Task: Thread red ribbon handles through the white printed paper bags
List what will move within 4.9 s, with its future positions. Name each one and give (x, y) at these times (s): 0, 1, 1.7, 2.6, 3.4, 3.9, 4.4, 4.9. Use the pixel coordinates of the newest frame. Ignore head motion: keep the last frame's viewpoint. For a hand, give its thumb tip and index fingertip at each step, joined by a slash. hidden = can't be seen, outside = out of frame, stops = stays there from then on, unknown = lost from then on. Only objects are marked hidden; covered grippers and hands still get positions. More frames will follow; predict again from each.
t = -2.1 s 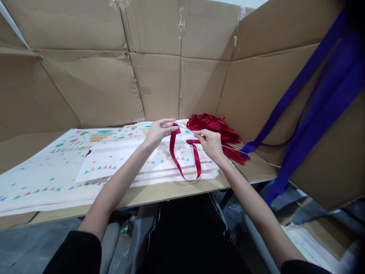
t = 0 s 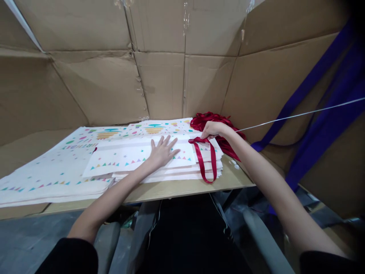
red ribbon handle: (204, 158) (200, 159) (195, 162) stops
white printed paper bag: (141, 156) hidden (138, 156) (135, 157) (139, 158) (140, 157) (136, 155) (134, 156)
thin metal threading rod: (288, 117) (243, 130) (237, 149) (229, 149) (236, 152) stops
right hand: (204, 140)/(208, 136) (188, 142)/(185, 144) (192, 146)/(195, 146) (197, 144)/(191, 146) (184, 138)/(183, 140) (178, 135)/(175, 135) (182, 133)/(179, 135) (182, 135)/(178, 135)

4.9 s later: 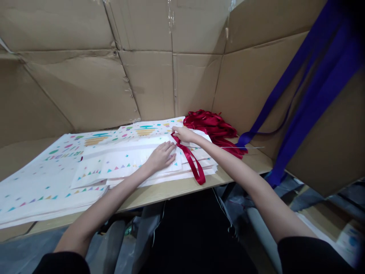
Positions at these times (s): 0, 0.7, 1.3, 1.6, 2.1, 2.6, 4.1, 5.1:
red ribbon handle: (191, 158) (188, 157) (188, 158) (189, 156) (187, 154) (185, 148) (179, 143) (182, 144)
thin metal threading rod: (225, 148) (225, 148) (230, 149) (232, 136) (216, 136) hidden hidden hidden
left hand: (175, 155)/(177, 147) (176, 155)/(178, 145) (178, 162)/(179, 147) stops
right hand: (176, 135)/(172, 135) (172, 135)/(172, 128) (209, 148)/(207, 150) (204, 140)/(202, 143) (183, 141)/(182, 144) (185, 142)/(184, 144) (187, 141)/(186, 144) (202, 139)/(200, 140)

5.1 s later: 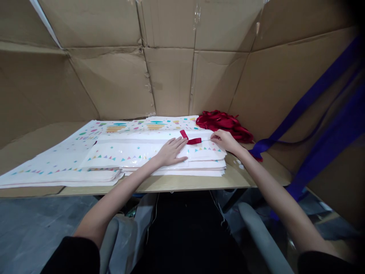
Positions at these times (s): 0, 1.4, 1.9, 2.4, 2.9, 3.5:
red ribbon handle: (192, 141) (200, 136) (210, 137) stops
white printed paper bag: (140, 151) (153, 148) (164, 149) stops
left hand: (187, 158)/(189, 141) (204, 158)/(203, 139) (212, 150)/(211, 141) (112, 138)/(111, 135) (114, 141)/(114, 136) (113, 144)/(113, 135)
right hand: (213, 139)/(211, 140) (202, 145)/(199, 136) (207, 149)/(207, 134) stops

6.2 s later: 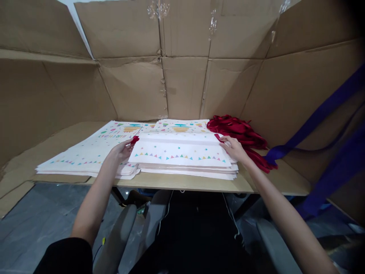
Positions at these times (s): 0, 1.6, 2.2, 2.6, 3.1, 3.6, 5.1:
red ribbon handle: (219, 138) (210, 137) (216, 137) stops
thin metal threading rod: (122, 161) (112, 159) (112, 159) (112, 159) (116, 158) (114, 159) (118, 157)
left hand: (135, 141)/(135, 139) (121, 141)/(123, 136) unknown
right hand: (221, 143)/(219, 140) (215, 142)/(210, 140) (223, 140)/(216, 137) (224, 142)/(217, 138) (224, 139)/(217, 138) (223, 142)/(217, 138) (213, 151)/(216, 138)

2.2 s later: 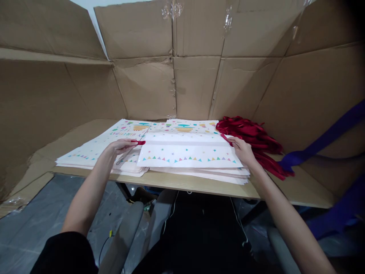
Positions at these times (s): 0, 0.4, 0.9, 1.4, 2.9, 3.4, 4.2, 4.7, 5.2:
white printed paper bag: (187, 150) (188, 150) (182, 149) (182, 150) (182, 150) (179, 152) stops
thin metal threading rod: (123, 156) (123, 156) (126, 155) (125, 156) (130, 155) stops
right hand: (234, 143)/(227, 139) (235, 144)/(227, 140) (235, 142)/(227, 140) (234, 145)/(227, 140) (223, 154)/(226, 141) (226, 147)/(229, 150) (235, 135)/(234, 138) (228, 149)/(231, 152) (227, 149)/(232, 153)

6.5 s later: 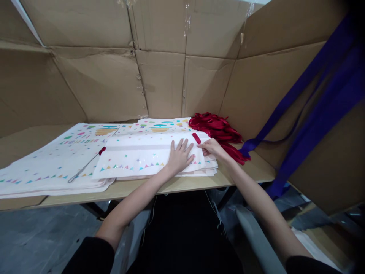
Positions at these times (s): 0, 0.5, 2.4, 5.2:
red ribbon handle: (197, 139) (198, 140) (205, 135) (201, 142)
white printed paper bag: (149, 155) (150, 156) (169, 152) (158, 155)
right hand: (195, 145)/(202, 149) (200, 138)/(201, 147) (206, 141)/(210, 142) (202, 142)/(205, 142)

